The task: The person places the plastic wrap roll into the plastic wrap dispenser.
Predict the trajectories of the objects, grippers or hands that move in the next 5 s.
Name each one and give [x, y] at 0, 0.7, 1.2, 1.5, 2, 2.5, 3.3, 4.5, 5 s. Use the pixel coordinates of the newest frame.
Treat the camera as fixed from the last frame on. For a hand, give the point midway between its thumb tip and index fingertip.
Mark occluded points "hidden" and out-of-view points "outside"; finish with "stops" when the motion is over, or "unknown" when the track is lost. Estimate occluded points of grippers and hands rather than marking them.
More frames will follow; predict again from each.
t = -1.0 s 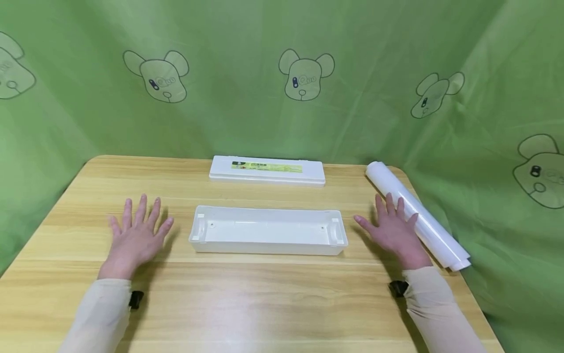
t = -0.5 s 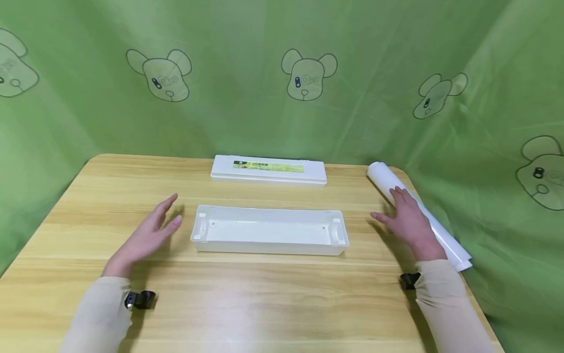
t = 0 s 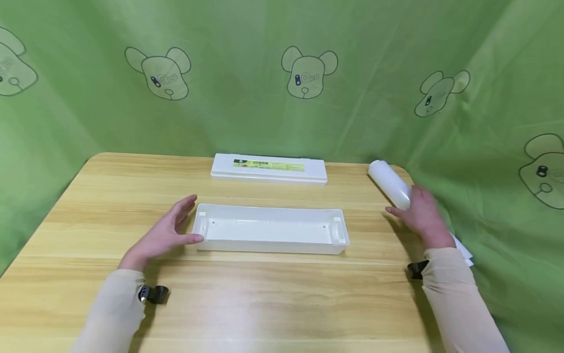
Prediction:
white plastic wrap roll: [420, 213] [419, 213] [419, 213] [417, 213] [413, 209] [407, 207] [394, 202] [375, 199] [370, 196]
right hand: [412, 196] [420, 208] [419, 209] [418, 209] [413, 206] [408, 202] [395, 198] [377, 196] [373, 195]

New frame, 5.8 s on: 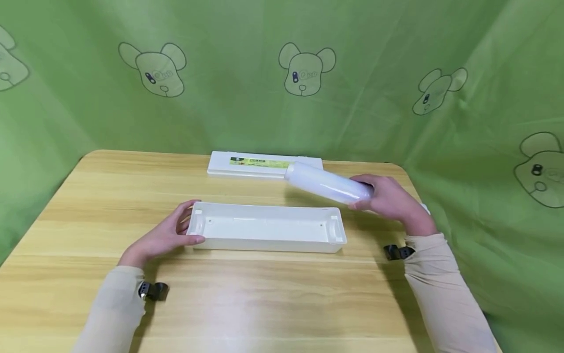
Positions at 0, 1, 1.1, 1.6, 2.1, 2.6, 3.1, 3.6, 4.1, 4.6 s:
white plastic wrap roll: [357, 193] [346, 198] [344, 197] [335, 199] [327, 202] [317, 204] [309, 206] [300, 208] [291, 212] [284, 212]
right hand: [362, 192] [349, 198] [348, 198] [340, 199] [333, 201] [325, 204] [316, 208] [309, 209] [300, 213] [294, 213]

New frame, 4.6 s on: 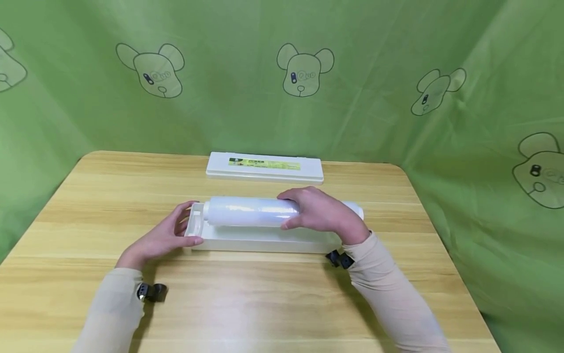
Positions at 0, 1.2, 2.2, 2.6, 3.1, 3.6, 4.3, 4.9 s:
white plastic wrap roll: [283, 213] [271, 218] [267, 221] [266, 223] stops
right hand: [293, 214] [281, 217] [277, 222] [278, 223] [278, 224] [278, 225] [277, 225] [286, 219]

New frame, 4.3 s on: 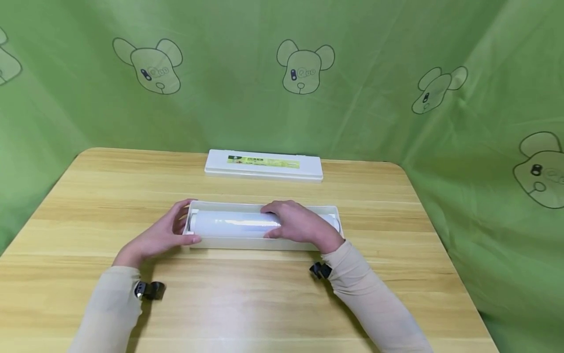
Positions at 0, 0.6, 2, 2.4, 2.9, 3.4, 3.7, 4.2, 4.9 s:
right hand: [276, 223] [285, 218] [321, 170] [324, 166] [325, 164] [323, 166] [323, 168] stops

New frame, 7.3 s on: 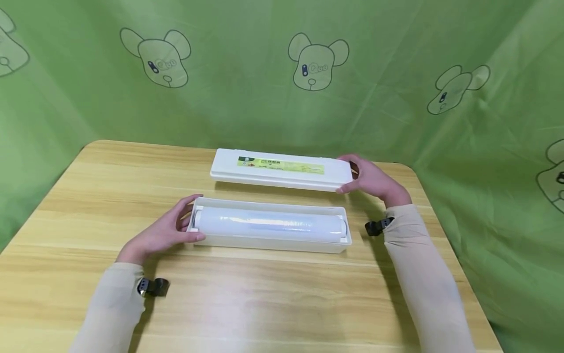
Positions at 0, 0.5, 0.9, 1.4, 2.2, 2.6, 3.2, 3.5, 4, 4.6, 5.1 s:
white dispenser lid with yellow-green label: [281, 170] [280, 173] [280, 173] [279, 173] [274, 175] [274, 177] [274, 180] [273, 185] [274, 190] [272, 198] [272, 205]
left hand: [217, 214] [217, 214] [217, 214] [216, 210] [222, 161] [224, 165] [225, 170] [223, 174] [222, 184] [220, 192] [222, 201]
right hand: [351, 176] [350, 178] [351, 179] [351, 179] [349, 182] [348, 183] [351, 187] [350, 190] [352, 197] [352, 204] [352, 212]

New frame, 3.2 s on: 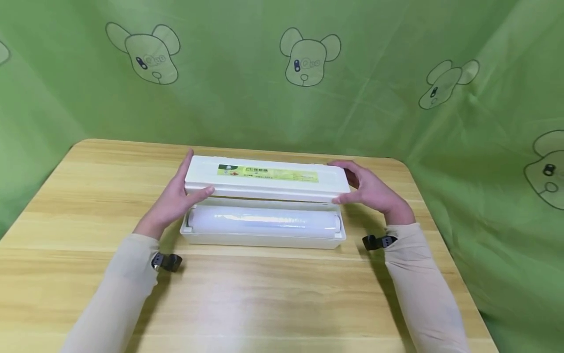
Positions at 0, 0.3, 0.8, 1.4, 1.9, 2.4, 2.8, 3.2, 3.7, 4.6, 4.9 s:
white dispenser lid with yellow-green label: [268, 177] [267, 182] [267, 187] [265, 195] [265, 202] [265, 208] stops
left hand: [218, 167] [215, 172] [215, 181] [213, 190] [215, 199] [213, 209] stops
right hand: [344, 183] [343, 186] [346, 193] [345, 200] [345, 207] [346, 213] [346, 214] stops

